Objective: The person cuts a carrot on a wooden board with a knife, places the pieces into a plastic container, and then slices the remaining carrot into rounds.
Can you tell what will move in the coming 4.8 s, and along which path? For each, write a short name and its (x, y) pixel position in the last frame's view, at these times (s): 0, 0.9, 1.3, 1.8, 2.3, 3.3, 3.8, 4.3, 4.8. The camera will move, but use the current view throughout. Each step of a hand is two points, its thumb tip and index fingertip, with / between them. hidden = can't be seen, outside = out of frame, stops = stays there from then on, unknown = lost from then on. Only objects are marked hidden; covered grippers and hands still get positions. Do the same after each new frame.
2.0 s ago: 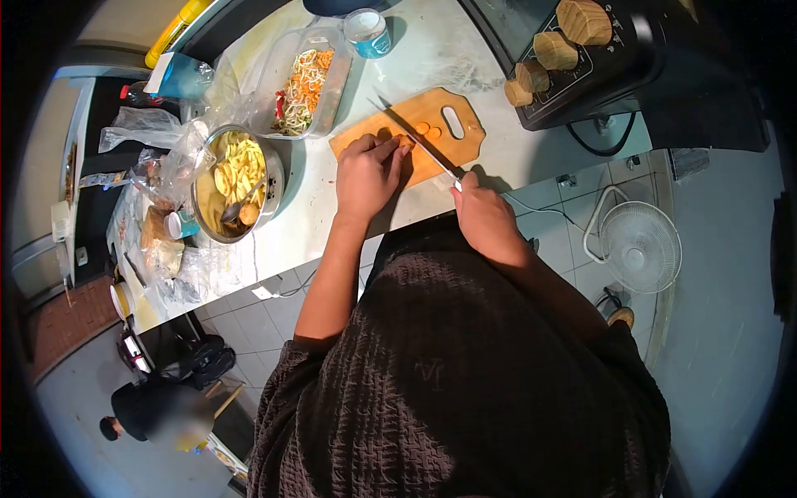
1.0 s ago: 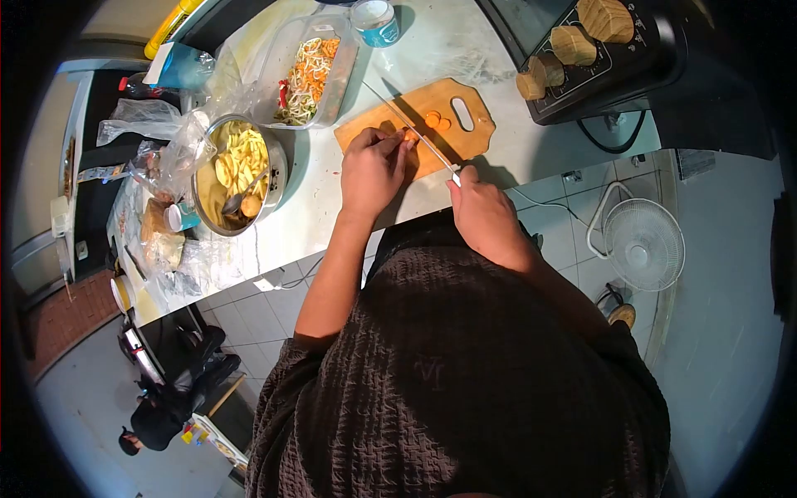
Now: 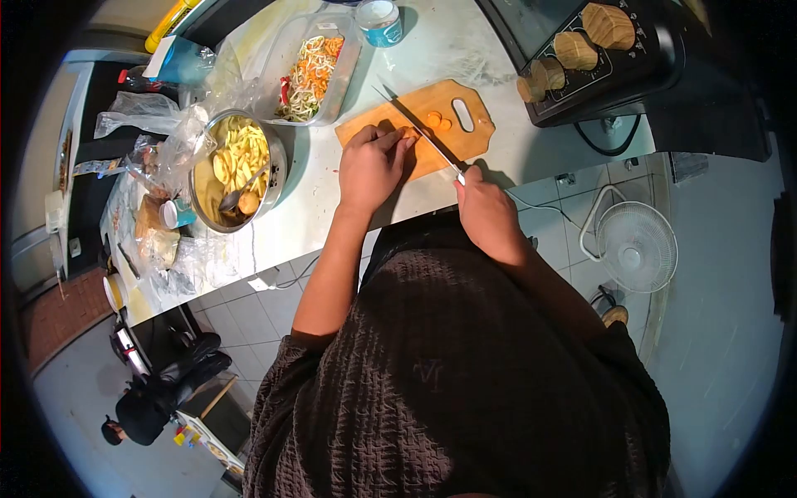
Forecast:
left hand: (408, 139)/(401, 133) (424, 151)/(427, 122) (406, 152)/(393, 138) (406, 148)/(396, 141) (407, 146)/(396, 140) (407, 148)/(398, 143) (407, 146)/(398, 141) (406, 147)/(397, 141) (402, 146)/(392, 135)
right hand: (457, 182)/(472, 185) (464, 179)/(482, 179) (458, 176)/(475, 182) (450, 180)/(467, 186) (448, 185)/(465, 187) (444, 181)/(462, 183) (441, 175)/(458, 178) (435, 165)/(452, 168) (456, 167)/(473, 170)

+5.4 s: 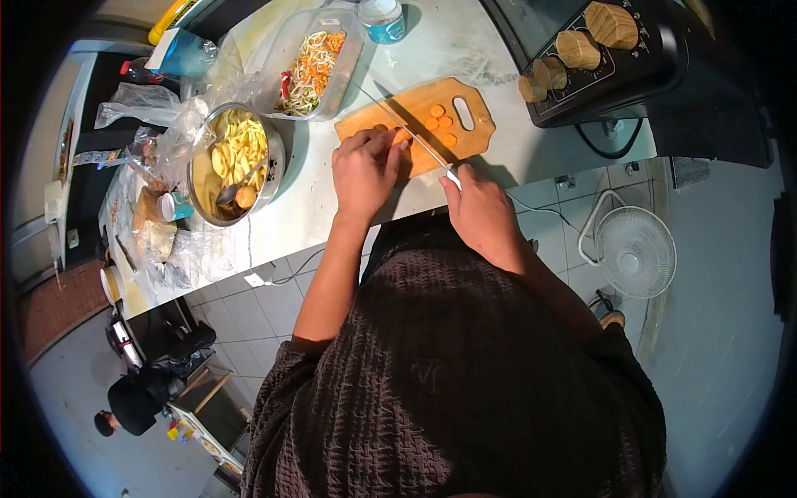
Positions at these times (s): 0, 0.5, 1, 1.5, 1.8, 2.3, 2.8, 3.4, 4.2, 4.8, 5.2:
right hand: (446, 177)/(462, 182) (445, 180)/(461, 182) (439, 173)/(457, 177) (430, 160)/(448, 164) (455, 175)/(472, 179) (447, 175)/(466, 179) (444, 180)/(460, 184) (440, 180)/(459, 185) (428, 165)/(449, 170) (449, 169)/(467, 171) (440, 167)/(458, 174)

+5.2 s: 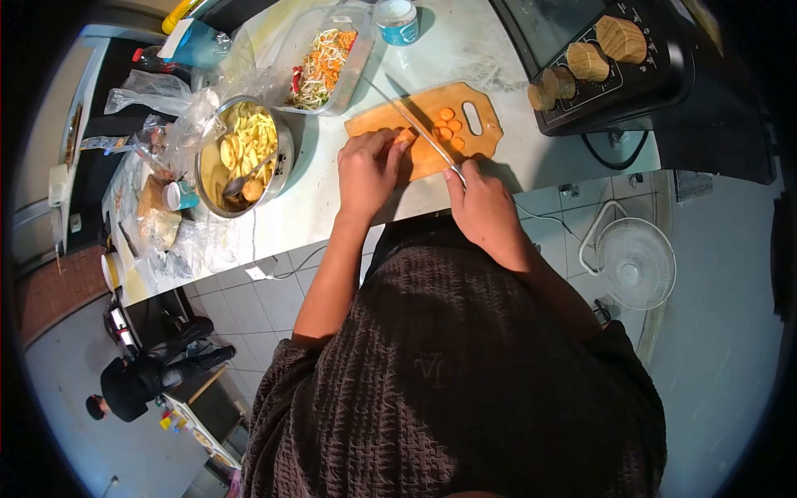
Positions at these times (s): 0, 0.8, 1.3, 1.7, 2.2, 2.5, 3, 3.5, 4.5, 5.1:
right hand: (447, 170)/(464, 177) (442, 177)/(458, 184) (437, 173)/(454, 180) (432, 168)/(451, 174) (426, 162)/(445, 168) (442, 175)/(459, 178) (445, 173)/(465, 178) (436, 177)/(454, 182) stops

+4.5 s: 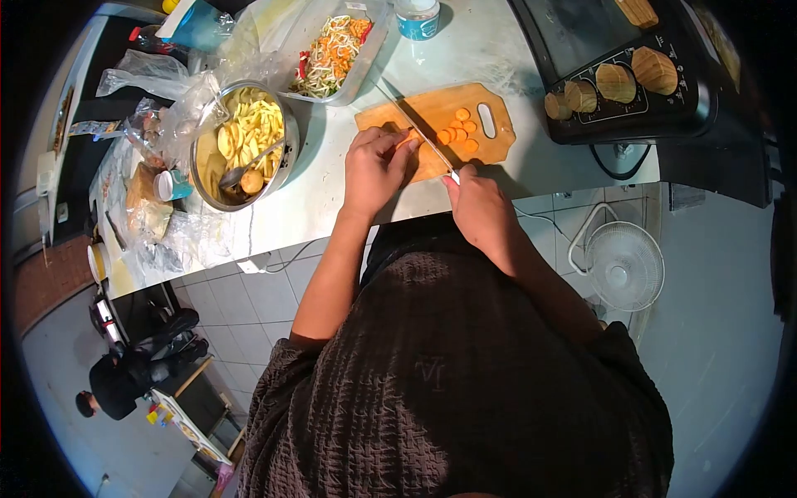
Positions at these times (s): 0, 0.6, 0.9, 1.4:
white-handled kitchen knife: (428, 142) (429, 143) (436, 138) (447, 143)
left hand: (411, 142)/(406, 133) (413, 141)/(406, 133) (413, 145)/(403, 131) (451, 155)/(441, 129)
right hand: (447, 176)/(464, 183) (448, 177)/(466, 180) (462, 172)/(481, 175) (469, 180)/(486, 182)

